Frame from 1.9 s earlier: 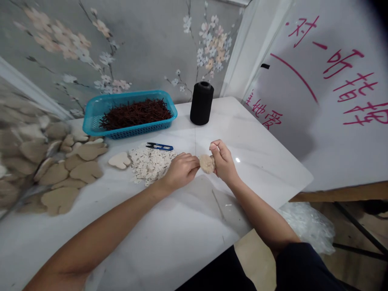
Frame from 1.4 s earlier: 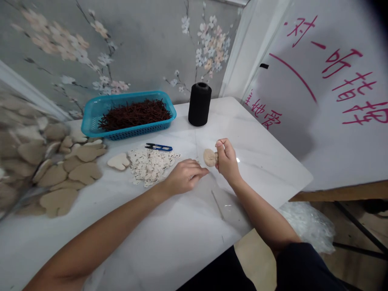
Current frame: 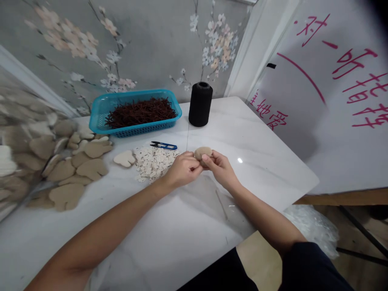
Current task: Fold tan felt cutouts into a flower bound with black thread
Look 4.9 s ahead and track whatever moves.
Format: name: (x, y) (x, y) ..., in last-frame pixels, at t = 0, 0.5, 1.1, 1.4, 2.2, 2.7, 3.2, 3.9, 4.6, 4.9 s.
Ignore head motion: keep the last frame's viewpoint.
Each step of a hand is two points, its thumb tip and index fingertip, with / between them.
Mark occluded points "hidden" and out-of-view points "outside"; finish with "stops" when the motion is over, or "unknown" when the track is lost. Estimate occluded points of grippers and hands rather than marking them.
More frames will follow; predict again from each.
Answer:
tan and cream felt flower: (203, 154) (204, 153) (204, 156) (227, 143) (204, 162) (146, 218) hidden hidden (83, 177) (74, 170)
left hand: (202, 163)/(191, 174) (205, 160)/(185, 164) (206, 162)/(183, 164) (204, 159)/(183, 164) (204, 163)/(201, 161) (133, 227)/(139, 219) unknown
right hand: (204, 155)/(201, 157) (205, 150)/(208, 162) (202, 155)/(206, 160) (226, 141)/(227, 147) (208, 165)/(212, 146) (152, 233)/(157, 220) unknown

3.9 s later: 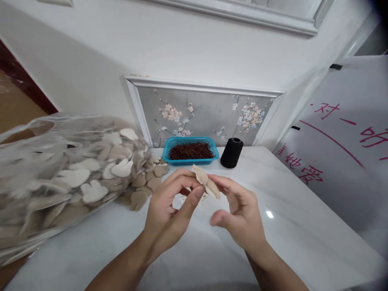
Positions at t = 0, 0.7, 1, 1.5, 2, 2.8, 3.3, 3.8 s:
tan and cream felt flower: (205, 182) (209, 176) (207, 173) (213, 176) (213, 179) (211, 175) (211, 178) (213, 175)
left hand: (201, 192)/(203, 194) (199, 182)/(203, 179) (199, 178)/(202, 176) (200, 186)/(205, 185) (198, 187)/(203, 187) (210, 188)/(197, 175) (200, 187)/(198, 172) (206, 186)/(211, 177)
right hand: (206, 206)/(207, 179) (215, 182)/(212, 174) (215, 184)/(212, 171) (210, 185)/(216, 167) (213, 186)/(216, 177) (217, 183)/(224, 176) (225, 194)/(228, 184) (214, 186)/(218, 173)

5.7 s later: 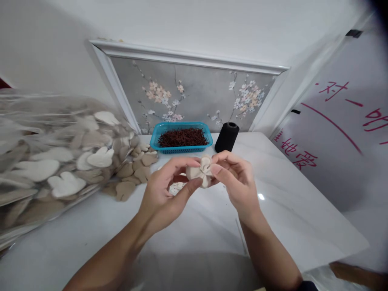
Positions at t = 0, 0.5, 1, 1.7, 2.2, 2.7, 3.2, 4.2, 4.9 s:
tan and cream felt flower: (203, 171) (201, 160) (199, 160) (198, 163) (191, 186) (194, 197) (196, 197) stops
left hand: (199, 182)/(199, 167) (196, 179)/(202, 172) (190, 175)/(195, 167) (187, 168)/(190, 164) (197, 192)/(186, 183) (199, 199)/(197, 198) (199, 198)/(195, 196) (194, 204)/(193, 194) (191, 198)/(191, 197)
right hand: (211, 166)/(211, 171) (210, 160)/(204, 165) (201, 171)/(198, 168) (203, 168)/(200, 169) (200, 185)/(197, 190) (199, 193)/(198, 198) (203, 193)/(198, 193) (200, 202)/(197, 203) (200, 202)/(198, 201)

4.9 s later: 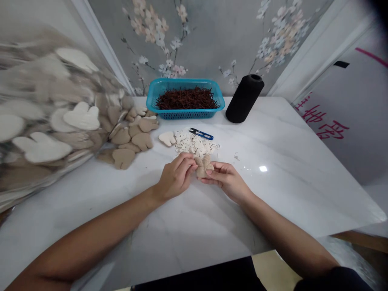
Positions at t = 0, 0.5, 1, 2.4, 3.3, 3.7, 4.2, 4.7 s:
right hand: (206, 171)/(203, 171) (209, 169)/(203, 168) (209, 170)/(204, 162) (208, 170)/(208, 163) (202, 176)/(199, 168) (206, 172)/(205, 167) (206, 167)/(205, 171) (207, 167)/(205, 170)

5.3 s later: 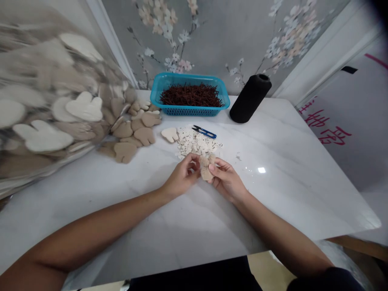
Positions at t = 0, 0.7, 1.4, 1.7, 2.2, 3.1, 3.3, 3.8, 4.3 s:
tan and cream felt flower: (207, 167) (209, 164) (203, 166) (203, 166) (203, 166) (200, 162) (198, 163) (196, 149) (197, 156)
right hand: (210, 166)/(207, 165) (213, 162)/(209, 172) (205, 166)/(203, 173) (205, 168)/(201, 173) (204, 169)/(204, 175) (203, 167)/(204, 156) (203, 170)/(204, 156) (198, 155)/(201, 145) (197, 164)/(200, 152)

